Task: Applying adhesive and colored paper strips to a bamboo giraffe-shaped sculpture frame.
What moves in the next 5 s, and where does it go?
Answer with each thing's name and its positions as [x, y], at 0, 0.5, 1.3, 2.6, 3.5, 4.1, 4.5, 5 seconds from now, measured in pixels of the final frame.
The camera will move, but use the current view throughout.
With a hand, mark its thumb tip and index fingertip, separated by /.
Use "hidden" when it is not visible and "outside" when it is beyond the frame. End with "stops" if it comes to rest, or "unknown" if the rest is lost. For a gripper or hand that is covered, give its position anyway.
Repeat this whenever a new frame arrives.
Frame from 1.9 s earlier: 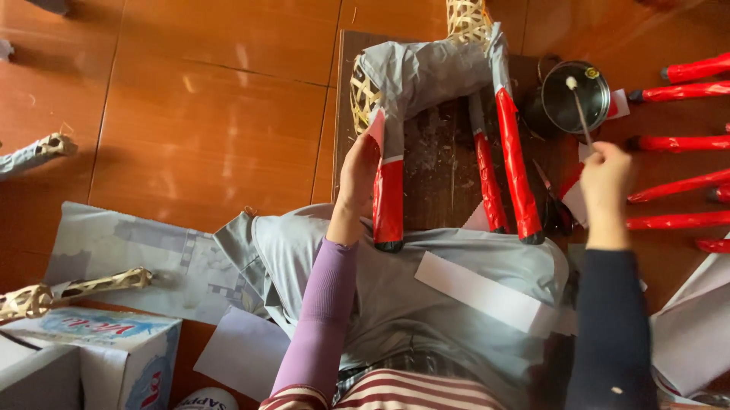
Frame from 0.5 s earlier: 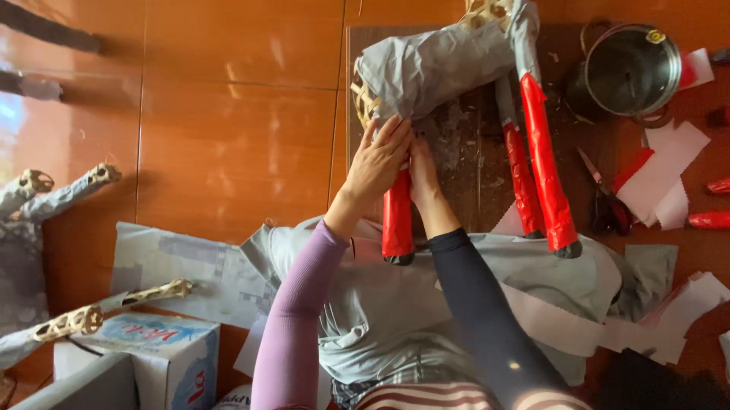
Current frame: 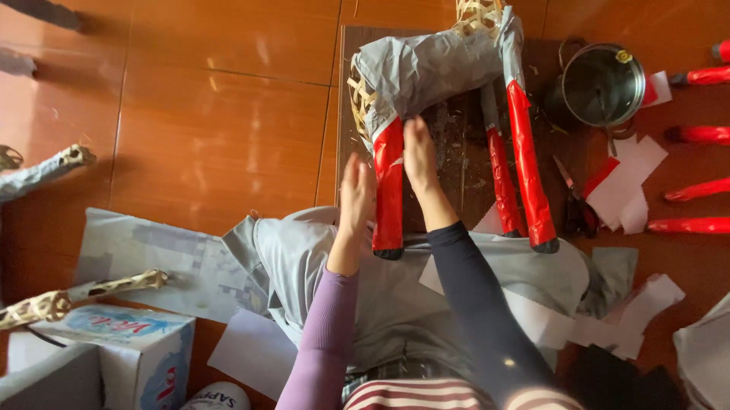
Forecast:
bamboo giraffe sculpture with red legs: [433, 77] [440, 67] [419, 74] [297, 24] [309, 25] [313, 32] [311, 39] [282, 32]
left hand: [367, 163]/[366, 149] [387, 170]/[404, 166] [371, 188]/[359, 179] [293, 215]/[270, 189] [309, 130]/[249, 89] [314, 136]/[244, 97] [323, 223]/[283, 173] [280, 258]/[294, 255]
right hand: [404, 128]/[405, 127] [372, 118]/[418, 88] [403, 189]/[392, 180] [353, 193]/[370, 130] [355, 94]/[369, 4] [348, 117]/[377, 24] [373, 215]/[381, 154] [480, 210]/[482, 209]

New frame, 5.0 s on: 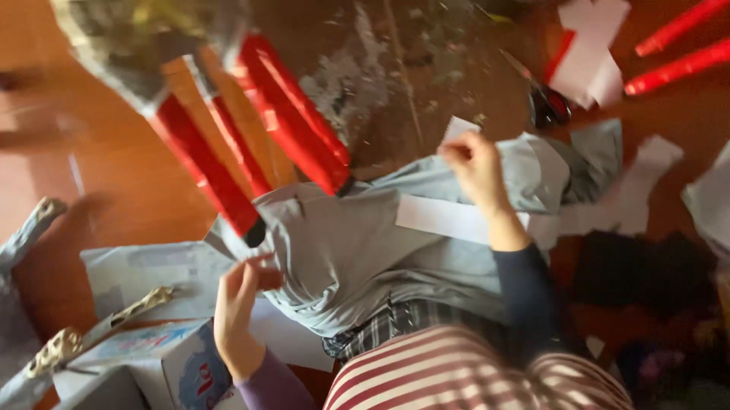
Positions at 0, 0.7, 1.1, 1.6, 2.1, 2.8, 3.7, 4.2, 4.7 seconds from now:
metal glue pot: outside outside outside outside outside outside outside outside [483, 15]
red paper strip with white back: [456, 220] [479, 219] [419, 208] [429, 221] [439, 237] [410, 210] [407, 112] [375, 121] [376, 118]
left hand: [252, 261]/[270, 252] [389, 209]/[396, 193] [355, 205]/[365, 169] [420, 215]/[416, 212] [413, 229]/[409, 214] [396, 174]/[422, 186] [394, 176]/[389, 158] [384, 160]/[380, 148] [382, 162]/[369, 153]
right hand: [439, 152]/[441, 150] [441, 211]/[440, 193] [467, 207]/[462, 199] [428, 211]/[433, 209] [422, 214]/[427, 219] [347, 335]/[360, 311] [447, 30]/[449, 25] outside [518, 48]/[507, 57]

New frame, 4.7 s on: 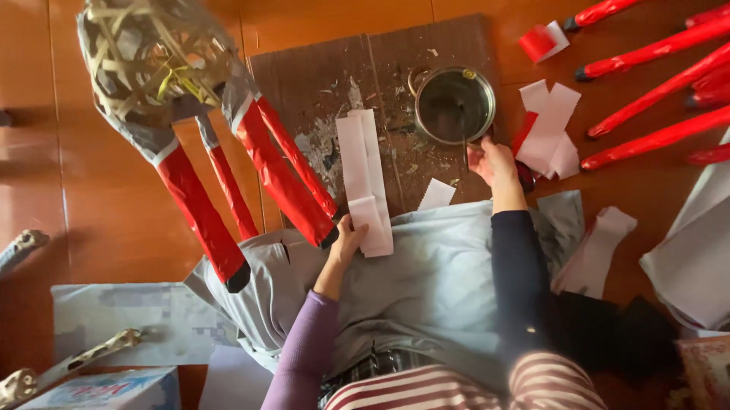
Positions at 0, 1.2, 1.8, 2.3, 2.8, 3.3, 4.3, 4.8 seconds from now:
glue applicator stick: hidden [401, 145] [348, 159] [361, 250] [389, 217] [356, 173] [451, 146] [447, 146]
metal glue pot: [454, 106] [437, 111] stops
red paper strip with white back: [363, 182] [364, 183] [360, 172] [360, 167] [358, 167] [368, 186] [371, 234] [381, 232]
red paper strip with white back: [376, 177] [339, 181] [336, 164] [333, 180] [332, 177] [316, 195] [268, 249] [268, 249]
left hand: [366, 224]/[354, 214] [366, 223]/[367, 216] [364, 222]/[371, 219] [345, 205]/[359, 202] [357, 222]/[369, 218] [368, 256]/[378, 253] [371, 251]/[379, 240] [355, 234]/[374, 199]
right hand: [484, 133]/[476, 139] [427, 178]/[419, 172] [379, 196]/[370, 177] [404, 274]/[395, 259] [422, 252]/[417, 236] [384, 198]/[375, 183] [471, 146]/[453, 147] [399, 266]/[400, 242]

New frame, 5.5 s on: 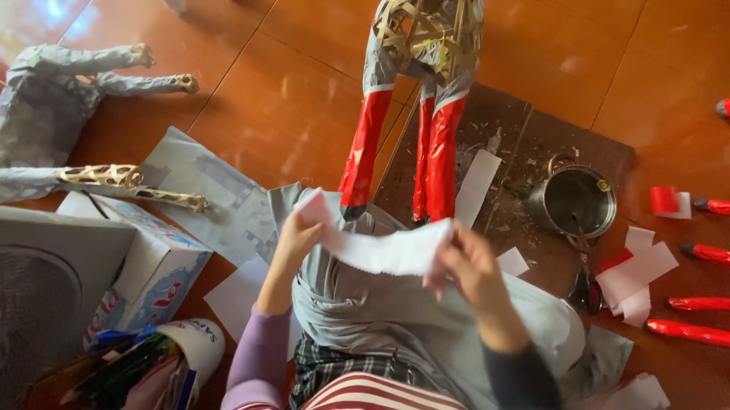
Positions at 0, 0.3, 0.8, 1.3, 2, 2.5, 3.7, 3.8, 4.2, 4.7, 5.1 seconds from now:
bamboo giraffe sculpture with red legs: [424, 51] [424, 51] [424, 51] [424, 51] [425, 30] [439, 27] [426, 44] [425, 43] [425, 43] [423, 44] [423, 49]
red paper strip with white back: [382, 248] [395, 149] [434, 81] [436, 78] [447, 99] [418, 50] [380, 68] [380, 67] [380, 64] [379, 74] [373, 79]
left hand: [323, 226]/[321, 199] [351, 135]/[354, 130] [317, 68]/[319, 68] [396, 61]/[393, 62] [407, 81]/[410, 65] [410, 93]/[412, 61] [362, 41]/[368, 40] [365, 34]/[370, 36] [365, 23]/[360, 19] [365, 31]/[373, 36] [336, 84]/[345, 75]
right hand: [441, 246]/[431, 247] [442, 117]/[435, 122] [516, 75]/[514, 77] [482, 73]/[478, 77] [487, 95]/[480, 96] [426, 27]/[422, 39] [405, 75]/[397, 72] [404, 75]/[398, 73] [401, 74]/[396, 72] [398, 75]/[394, 77] [395, 72]/[395, 81]

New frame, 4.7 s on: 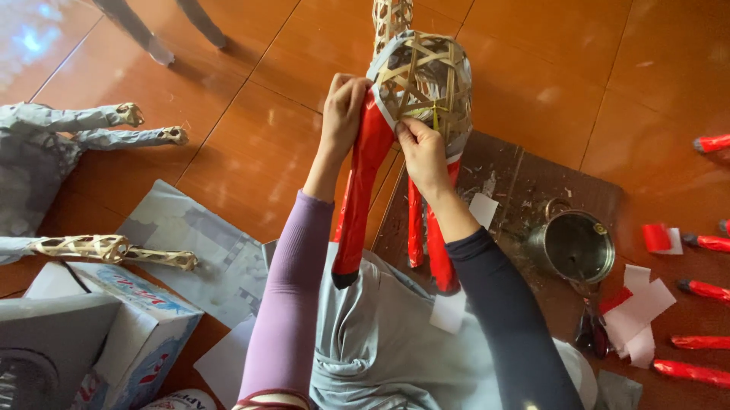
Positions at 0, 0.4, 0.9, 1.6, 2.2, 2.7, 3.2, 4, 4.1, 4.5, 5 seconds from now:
bamboo giraffe sculpture with red legs: [420, 93] [420, 99] [422, 104] [454, 102] stops
glue applicator stick: [583, 277] [583, 277] [583, 277] [583, 277] [583, 277] [583, 259] [546, 252] [479, 264] [469, 294] [474, 327] [503, 272]
red paper strip with white back: [376, 123] [371, 128] [385, 101] stops
red paper strip with white back: [464, 263] [464, 263] [464, 263] [473, 247] [455, 247] [456, 246] [463, 247] [465, 238] [462, 238] [478, 230] [469, 268]
left hand: [361, 83]/[369, 87] [334, 135]/[342, 123] [354, 260]/[340, 218] [458, 337]/[459, 322] [441, 270]/[442, 270] [437, 283]/[441, 262] [445, 281]/[450, 269] [440, 283]/[449, 279] [441, 283]/[451, 281] [452, 267]/[465, 270] [445, 302]/[460, 312]
right hand: [396, 125]/[392, 126] [393, 122]/[393, 129] [438, 225]/[469, 196] [454, 294]/[471, 282] [482, 287]/[492, 269] [594, 298]/[596, 284] [549, 289]/[538, 280] [490, 302]/[487, 280] [488, 336]/[482, 311] [488, 373]/[486, 351] [505, 317]/[505, 294]

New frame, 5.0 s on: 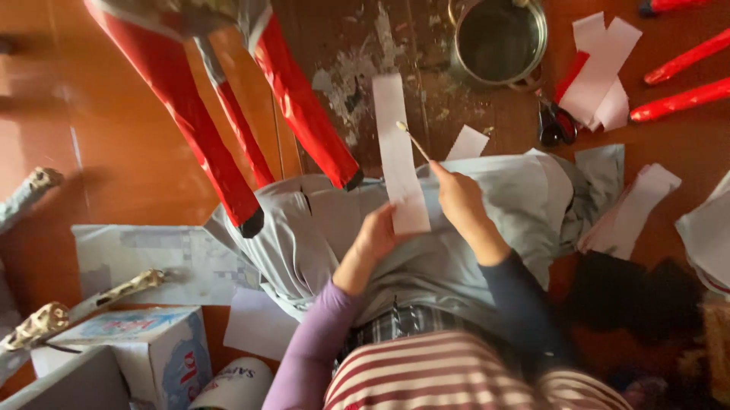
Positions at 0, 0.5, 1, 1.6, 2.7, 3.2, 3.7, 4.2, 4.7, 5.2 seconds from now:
bamboo giraffe sculpture with red legs: [188, 20] [188, 20] [188, 20] [188, 20] [227, 45] [224, 34] stops
glue applicator stick: [416, 143] [412, 114] [456, 96] [523, 74] stops
red paper strip with white back: [143, 46] [143, 46] [143, 46] [143, 46] [179, 93] [176, 100] stops
red paper strip with white back: [398, 154] [397, 166] [395, 163] [413, 146] [414, 160] [396, 127] [389, 140] [399, 103] [412, 98] [412, 98]
stack of short red-and-white paper pieces: [600, 71] [600, 71] [600, 71] [600, 71] [600, 71] [600, 71] [600, 71] [600, 71] [584, 72] [586, 78]
left hand: [392, 201]/[412, 199] [390, 211]/[409, 208] [387, 204]/[406, 199] [394, 165]/[414, 166] [321, 242]/[324, 209] [352, 173]/[378, 150] [375, 201]/[367, 169] [396, 159]/[396, 132] [390, 155]/[384, 147] [371, 188]/[375, 184]
right hand: [446, 183]/[435, 161] [426, 159]/[418, 132] [454, 96]/[445, 94] [452, 169]/[450, 156] [437, 164]/[430, 150] [410, 169]/[412, 146] [428, 74]/[376, 82] [563, 95]/[559, 93] [556, 112]/[595, 101] [572, 112]/[607, 101]

